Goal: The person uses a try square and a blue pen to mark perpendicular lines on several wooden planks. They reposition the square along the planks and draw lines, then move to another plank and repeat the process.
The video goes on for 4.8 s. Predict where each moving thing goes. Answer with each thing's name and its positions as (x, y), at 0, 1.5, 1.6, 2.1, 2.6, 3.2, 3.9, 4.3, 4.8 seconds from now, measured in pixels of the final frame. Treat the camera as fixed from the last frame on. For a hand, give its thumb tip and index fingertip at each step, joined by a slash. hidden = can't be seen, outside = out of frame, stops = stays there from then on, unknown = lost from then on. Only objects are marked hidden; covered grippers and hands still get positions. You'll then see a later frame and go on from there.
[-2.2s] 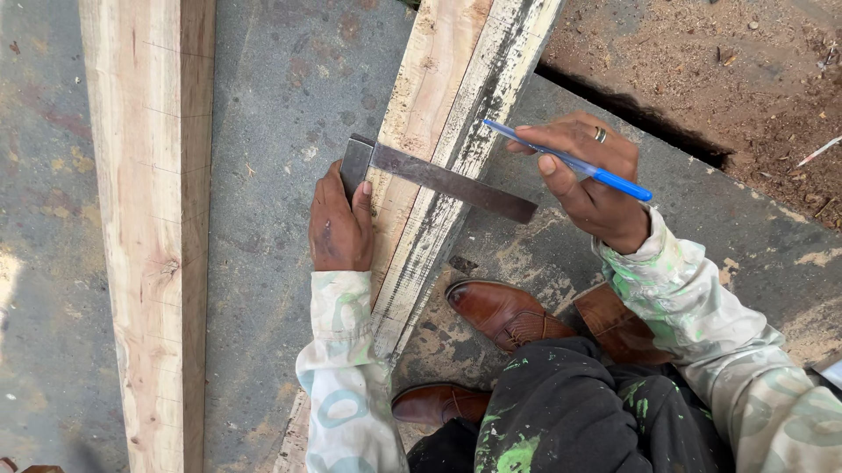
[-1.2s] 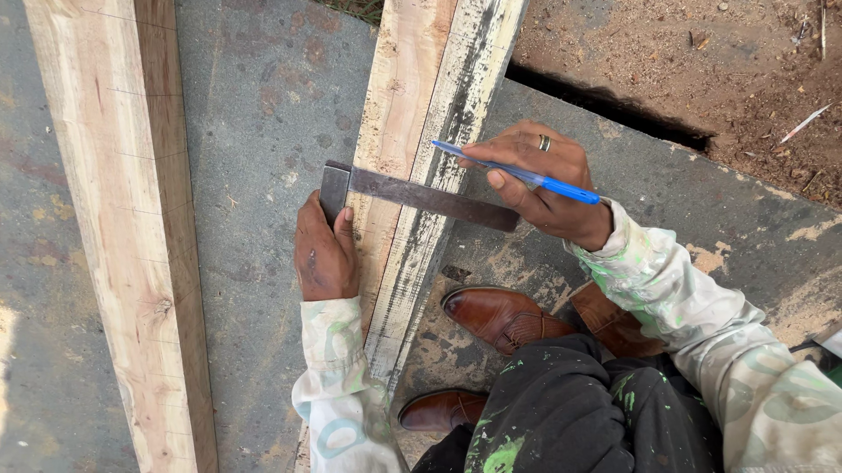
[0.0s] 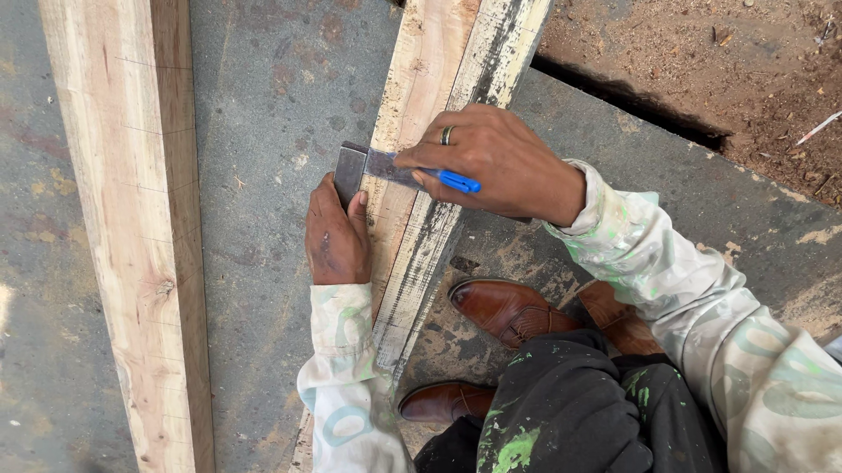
metal try square: (384, 166) (369, 273) (378, 263) (435, 186) (447, 138) (404, 205) (397, 177) (411, 136) (448, 129)
blue ballpoint pen: (437, 175) (622, 257) (665, 235) (732, 207) (711, 211) (685, 245) hidden hidden outside
low wooden block stool: (618, 322) (666, 334) (685, 335) (722, 317) (758, 323) (684, 255) (649, 284) stops
left hand: (361, 193)/(332, 172) (323, 290)/(293, 267) (327, 278)/(298, 251) (379, 201)/(345, 166) (387, 158)/(353, 129) (357, 225)/(324, 206) (340, 203)/(291, 185) (361, 145)/(329, 129) (404, 145)/(368, 133)
right hand: (421, 180)/(399, 157) (609, 267)/(603, 247) (646, 245)/(645, 223) (689, 195)/(699, 172) (669, 221)/(676, 194) (659, 245)/(645, 228) (596, 197)/(579, 183) (513, 186)/(491, 177) outside

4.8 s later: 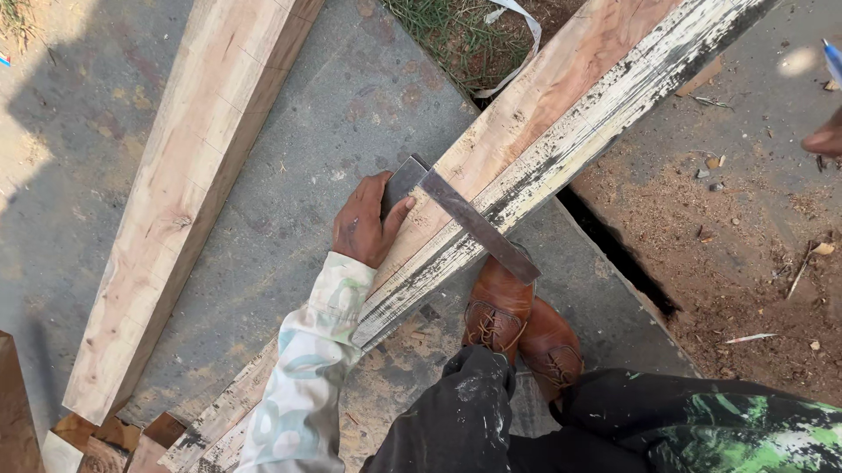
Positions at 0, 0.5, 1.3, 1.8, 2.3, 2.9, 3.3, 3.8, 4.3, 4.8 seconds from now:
blue ballpoint pen: (833, 59) (519, 93) (486, 162) (484, 164) (482, 162) (497, 209) (485, 195) (486, 193) (485, 189) (478, 177)
right hand: (701, 181)/(677, 158) (482, 105)/(454, 76) (468, 178)/(454, 154) (460, 178)/(448, 158) (459, 179)/(445, 157) (487, 206)/(461, 187) (476, 197)/(454, 177) (473, 196)/(459, 177) (477, 204)/(469, 185) (468, 187)/(448, 165)

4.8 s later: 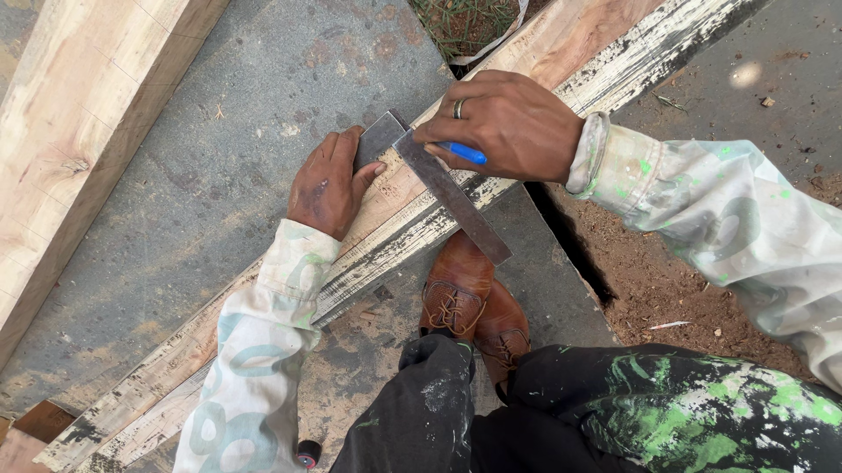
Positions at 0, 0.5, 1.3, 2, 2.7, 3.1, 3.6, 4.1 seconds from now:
metal try square: (429, 173) (427, 170) (454, 146) (451, 137) stops
blue ballpoint pen: (453, 148) (454, 146) (561, 86) (562, 102) (519, 112) (486, 124) (493, 125) (493, 122)
left hand: (385, 167)/(357, 129) (384, 167)/(356, 129) (403, 137)/(384, 98) (398, 126)/(378, 87) stops
right hand: (441, 159)/(422, 132) (440, 160)/(429, 137) (535, 89)/(511, 45) (536, 101)/(519, 55) (502, 121)/(481, 68) (481, 132)/(453, 83) (485, 136)/(460, 94) (485, 138)/(476, 109)

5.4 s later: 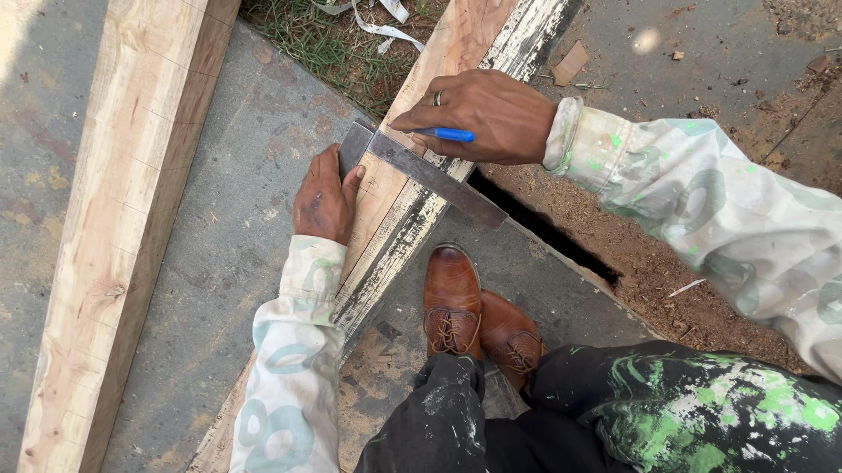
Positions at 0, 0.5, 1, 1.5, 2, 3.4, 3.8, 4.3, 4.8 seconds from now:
metal try square: (410, 164) (405, 168) (431, 143) (423, 166) (430, 176) (420, 170) (418, 170) (419, 170) (431, 176)
blue ballpoint pen: (437, 133) (511, 71) (583, 28) (550, 75) (502, 89) (473, 144) (467, 145) (480, 153) (543, 103)
left hand: (361, 167)/(336, 148) (355, 172)/(333, 148) (377, 147)/(356, 113) (367, 165)/(346, 133) (370, 176)/(348, 142) stops
right hand: (429, 147)/(399, 121) (484, 81)/(458, 50) (552, 29)/outside (517, 75)/(499, 43) (467, 92)/(450, 59) (453, 155)/(433, 127) (448, 153)/(424, 121) (463, 166)/(443, 136) (502, 104)/(482, 82)

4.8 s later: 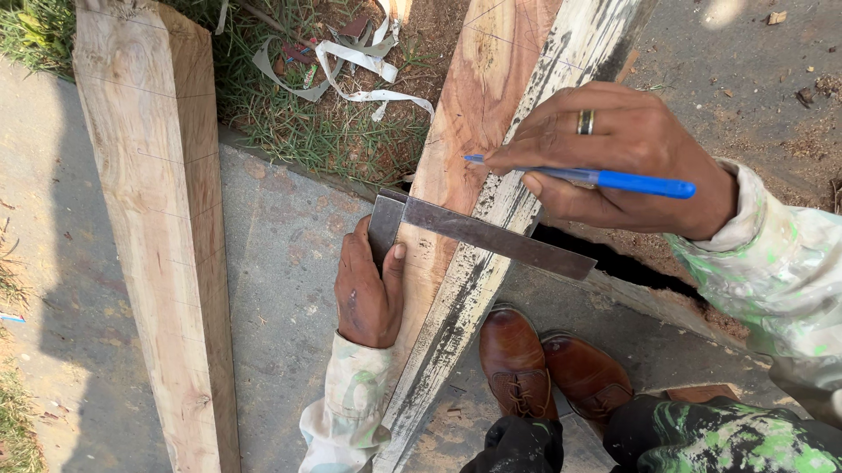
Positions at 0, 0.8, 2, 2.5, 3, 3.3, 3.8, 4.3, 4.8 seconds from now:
metal try square: (463, 229) (479, 180) (468, 184) (442, 177) (434, 175) (433, 176) (438, 177) (444, 170) (459, 166)
blue ballpoint pen: (581, 175) (702, 102) (557, 132) (504, 170) (495, 179) (495, 180) (515, 181) (523, 180) (594, 148)
left hand: (401, 245)/(371, 213) (406, 201)/(371, 162) (400, 206)/(365, 169) (402, 205)/(368, 169) (402, 206)/(370, 168) (405, 206)/(373, 168) (404, 206)/(371, 168) (401, 200)/(367, 163) (395, 193)/(367, 157)
right hand: (528, 182)/(499, 160) (621, 103)/(592, 71) (520, 141)/(494, 103) (486, 183)/(452, 138) (485, 193)/(450, 148) (484, 195)/(444, 147) (504, 193)/(468, 149) (512, 191)/(484, 155) (549, 161)/(519, 117)

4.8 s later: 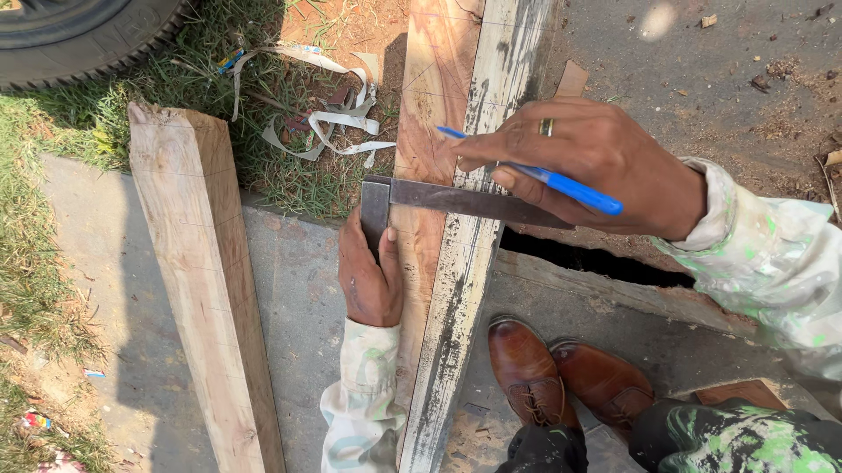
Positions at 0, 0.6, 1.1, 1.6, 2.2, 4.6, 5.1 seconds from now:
metal try square: (445, 198) (489, 357) (681, 315) (710, 352) (678, 348) (710, 344) hidden
blue ballpoint pen: (533, 171) (523, 343) (735, 315) (770, 338) (720, 333) hidden (517, 289)
long reddish wooden plank: (416, 279) (416, 279) (416, 279) (398, 307) (399, 302) (394, 360) (397, 352)
left hand: (391, 230)/(363, 202) (487, 358)/(466, 330) (408, 320)/(356, 308) (420, 315)/(368, 296) (420, 315)/(369, 299) (423, 359)/(373, 351) (422, 368)/(375, 361)
right hand: (498, 187)/(465, 155) (509, 376)/(476, 343) (704, 328)/(691, 291) (721, 345)/(734, 305) (686, 346)/(679, 297) unknown

